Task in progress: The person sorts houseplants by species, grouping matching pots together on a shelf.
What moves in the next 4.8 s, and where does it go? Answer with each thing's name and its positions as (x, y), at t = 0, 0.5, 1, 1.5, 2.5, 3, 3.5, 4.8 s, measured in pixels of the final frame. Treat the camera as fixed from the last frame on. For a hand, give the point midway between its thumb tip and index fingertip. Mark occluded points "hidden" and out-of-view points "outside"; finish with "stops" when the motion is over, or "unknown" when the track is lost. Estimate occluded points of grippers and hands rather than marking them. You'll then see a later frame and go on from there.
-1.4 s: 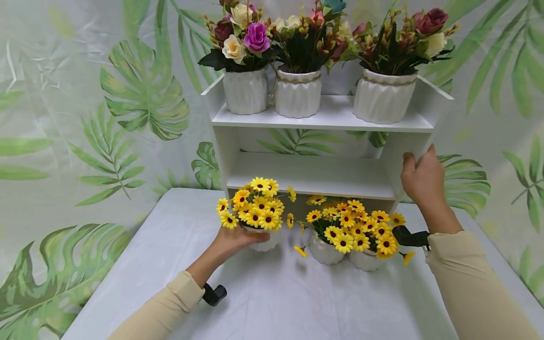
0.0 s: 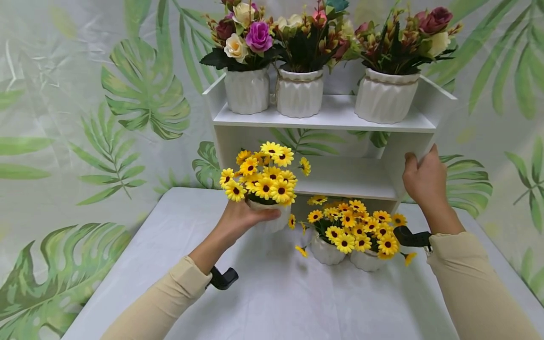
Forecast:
white pot of yellow daisies: (266, 189) (300, 172) (316, 162) (326, 159) (354, 157) (359, 159) stops
left hand: (278, 194) (310, 181) (323, 165) (331, 161) (357, 155) (362, 159) (366, 158) (305, 216)

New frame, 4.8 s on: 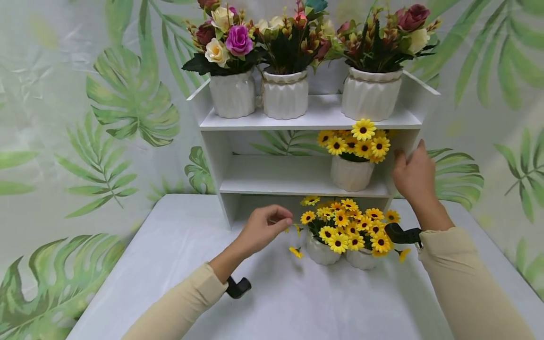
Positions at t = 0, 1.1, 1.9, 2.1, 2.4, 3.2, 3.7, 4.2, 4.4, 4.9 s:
white pot of sprawling yellow daisies: (324, 232) (324, 232) (325, 231) (325, 232) (325, 231) (321, 233) (294, 241) (272, 209) (267, 200) (269, 182)
left hand: (297, 217) (321, 257) (334, 233) (333, 235) (332, 234) (330, 236) (304, 243) (280, 219) (274, 210) (273, 189)

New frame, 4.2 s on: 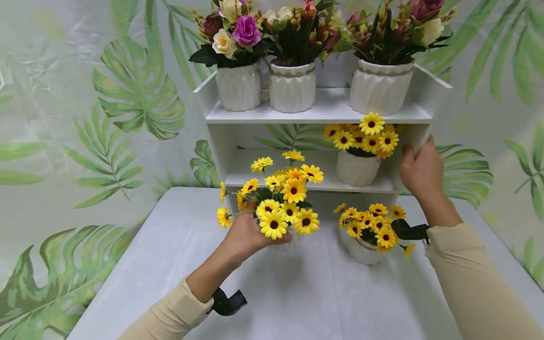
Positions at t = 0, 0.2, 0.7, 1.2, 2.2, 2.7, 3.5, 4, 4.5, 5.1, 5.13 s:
white pot of sprawling yellow daisies: (277, 203) (273, 194) (275, 176) (284, 156) (298, 150) stops
left hand: (285, 214) (279, 204) (278, 184) (288, 163) (300, 151) unknown

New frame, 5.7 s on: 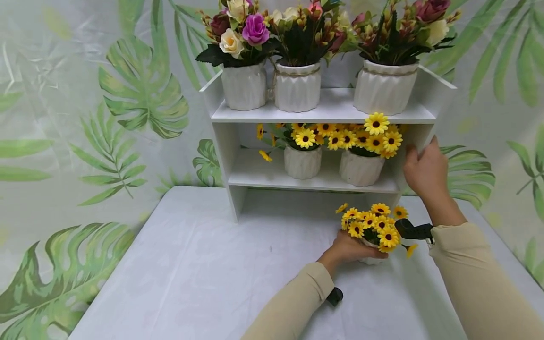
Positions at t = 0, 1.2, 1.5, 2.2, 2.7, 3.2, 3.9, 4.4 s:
white pot of yellow daisies: (371, 232) (361, 232) (334, 230) (269, 206) (254, 185) (255, 159) (253, 149) (254, 147)
left hand: (382, 236) (370, 235) (344, 235) (284, 217) (266, 193) (267, 161) (263, 149) (260, 145)

